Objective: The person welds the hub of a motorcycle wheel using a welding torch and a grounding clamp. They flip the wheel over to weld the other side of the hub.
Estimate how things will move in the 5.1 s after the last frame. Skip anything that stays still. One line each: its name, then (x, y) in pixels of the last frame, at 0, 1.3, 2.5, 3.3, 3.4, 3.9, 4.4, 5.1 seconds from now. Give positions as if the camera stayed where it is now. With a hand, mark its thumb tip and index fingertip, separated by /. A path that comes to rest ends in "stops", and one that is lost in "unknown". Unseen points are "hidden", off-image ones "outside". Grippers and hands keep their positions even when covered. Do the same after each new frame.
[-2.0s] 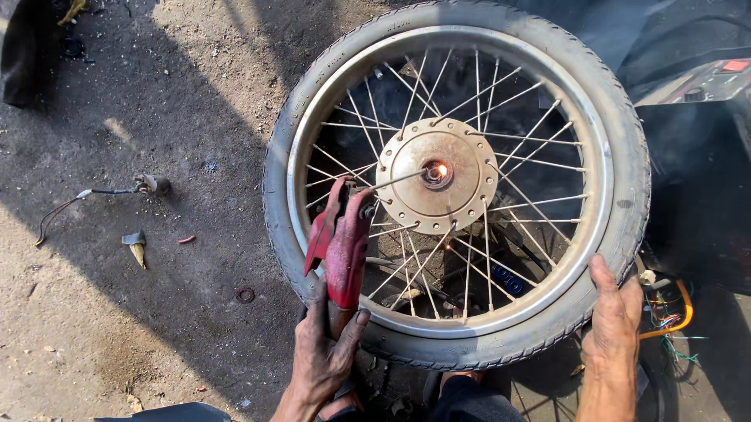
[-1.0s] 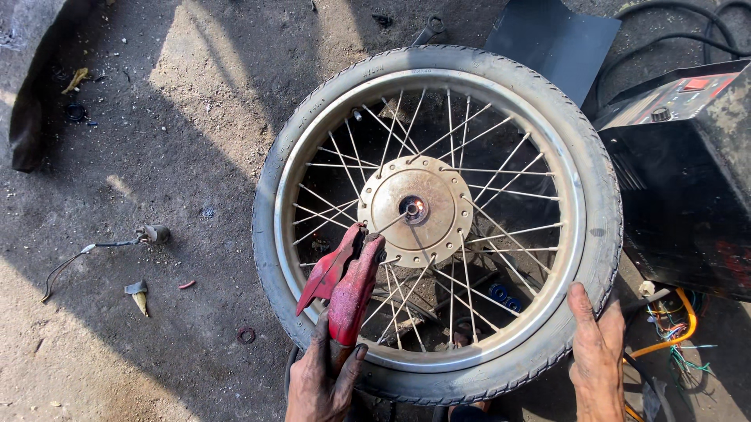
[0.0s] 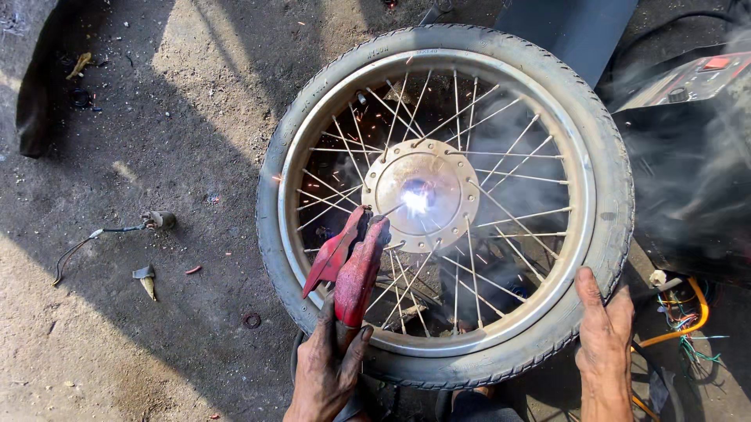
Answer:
spoked motorcycle wheel: (440, 204) (441, 205) (445, 204) (458, 206) stops
left hand: (365, 336)/(335, 294) (362, 338)/(328, 290) (364, 337)/(329, 290) (353, 341)/(314, 293) (352, 341)/(314, 293) (357, 340)/(322, 292) (359, 338)/(325, 288) (361, 337)/(330, 288)
right hand: (587, 271)/(599, 263) (584, 273)/(596, 260) (585, 272)/(603, 249) (582, 280)/(603, 258) (584, 278)/(606, 261) (580, 280)/(602, 260) stops

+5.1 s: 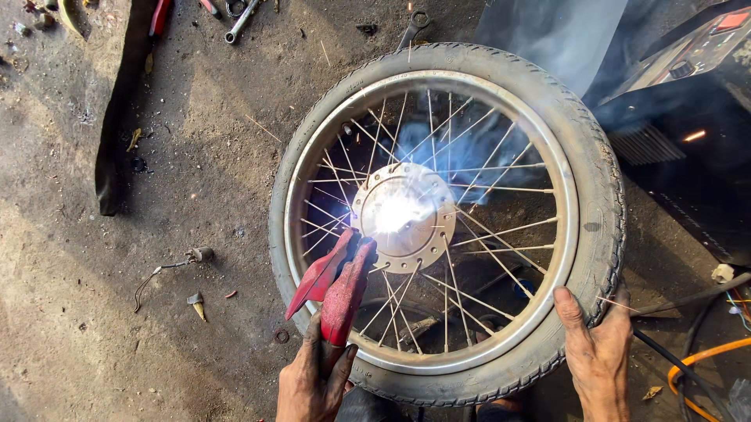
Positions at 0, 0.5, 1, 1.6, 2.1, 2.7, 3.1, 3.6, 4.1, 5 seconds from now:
spoked motorcycle wheel: (439, 223) (434, 224) (426, 224) (428, 222) (431, 222) (427, 223) stops
red welding electrode holder: (340, 298) (321, 306) (323, 305) (355, 297) (357, 297) (348, 295) (340, 295) (347, 296) (350, 295) (347, 289)
left hand: (352, 355)/(322, 310) (341, 359)/(301, 321) (339, 356)/(311, 321) (362, 350)/(336, 307) (364, 350)/(338, 306) (353, 346)/(330, 301) (346, 348)/(319, 302) (350, 348)/(330, 304) stops

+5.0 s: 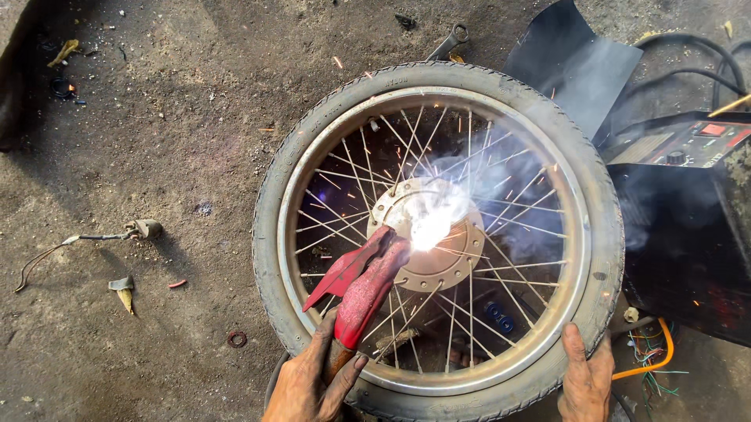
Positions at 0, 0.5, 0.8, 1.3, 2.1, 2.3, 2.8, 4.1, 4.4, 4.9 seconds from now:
red welding electrode holder: (360, 301) (356, 315) (360, 326) (365, 323) (368, 321) (358, 326) (365, 321) stops
left hand: (359, 364)/(335, 310) (362, 369)/(333, 313) (366, 372)/(337, 319) (370, 366)/(340, 315) (371, 366)/(342, 313) (366, 369)/(333, 317) (379, 364)/(355, 309) (381, 358)/(361, 306) (382, 358)/(358, 306) (377, 364)/(348, 309)

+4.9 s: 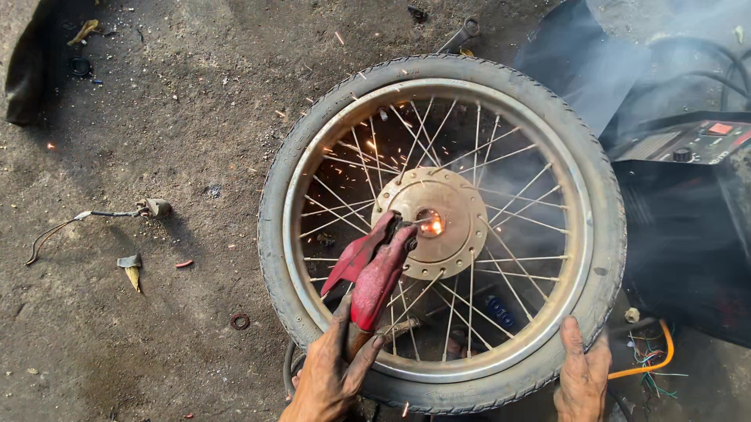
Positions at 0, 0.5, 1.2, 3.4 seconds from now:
spoked motorcycle wheel: (440, 230) (438, 232) (439, 230) (453, 244)
red welding electrode holder: (372, 285) (379, 291) (382, 285) (123, 387)
left hand: (378, 345)/(351, 292) (383, 345)/(358, 289) (384, 341)/(360, 287) outside
right hand: (572, 320)/(589, 302) (571, 322)/(589, 300) (570, 321)/(587, 302) outside/(698, 318)

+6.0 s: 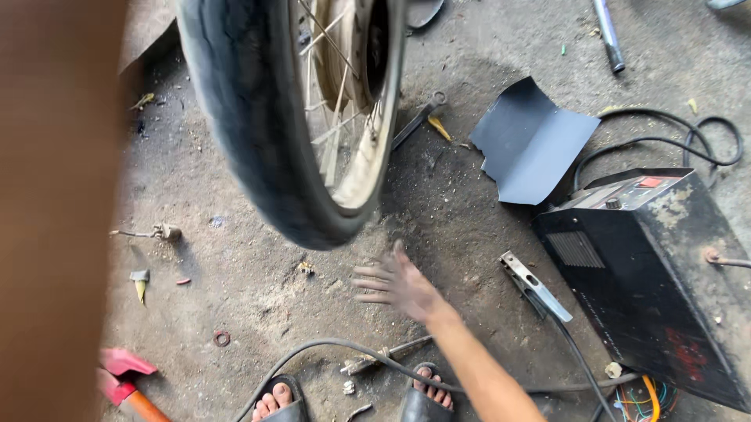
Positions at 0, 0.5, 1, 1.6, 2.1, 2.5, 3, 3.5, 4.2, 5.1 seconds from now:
spoked motorcycle wheel: hidden (304, 220) (357, 196) stops
red welding electrode holder: (121, 384) (121, 384) (121, 384) (121, 359) (121, 335) (177, 294) (250, 275) (231, 275) (257, 273) (303, 239)
silver grounding clamp: (534, 288) (534, 288) (534, 288) (534, 288) (530, 274) (558, 266) (416, 224) (394, 242) (395, 238) (396, 252)
right hand: (402, 244)/(369, 251) (442, 248)/(424, 243) (463, 249)/(490, 236) (420, 326)/(436, 302) (519, 300)/(549, 260) (540, 285)/(549, 279) (413, 254)/(429, 230) (388, 263)/(413, 243) (396, 250)/(396, 255) (349, 351)/(363, 306)

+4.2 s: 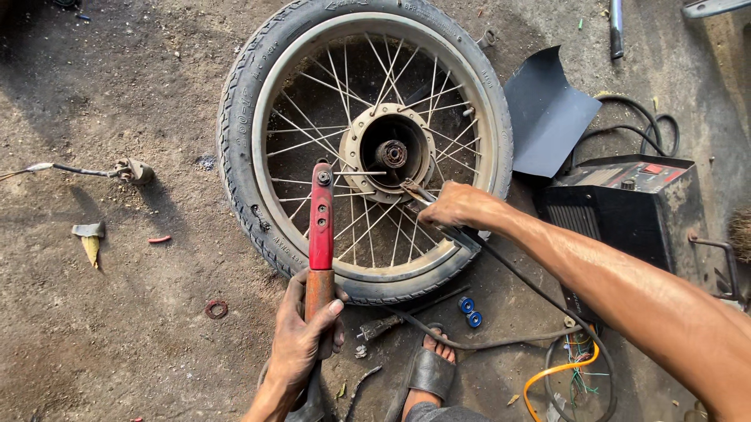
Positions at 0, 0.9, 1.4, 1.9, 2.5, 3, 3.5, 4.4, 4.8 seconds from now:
red welding electrode holder: (320, 243) (377, 202) (391, 208) (394, 207) (393, 209) (386, 211) (393, 208) (395, 208) (388, 210)
silver grounding clamp: (429, 204) (441, 221) stops
left hand: (340, 302)/(323, 274) (369, 263)/(340, 223) (377, 266)/(352, 230) (378, 265)/(356, 230) (379, 266)/(356, 230) (374, 270)/(349, 235) (376, 267)/(354, 232) (379, 264)/(357, 229) (375, 267)/(351, 232)
right hand: (433, 218)/(427, 222) (423, 328)/(429, 279) (384, 300)/(383, 249) (378, 295)/(378, 251) stops

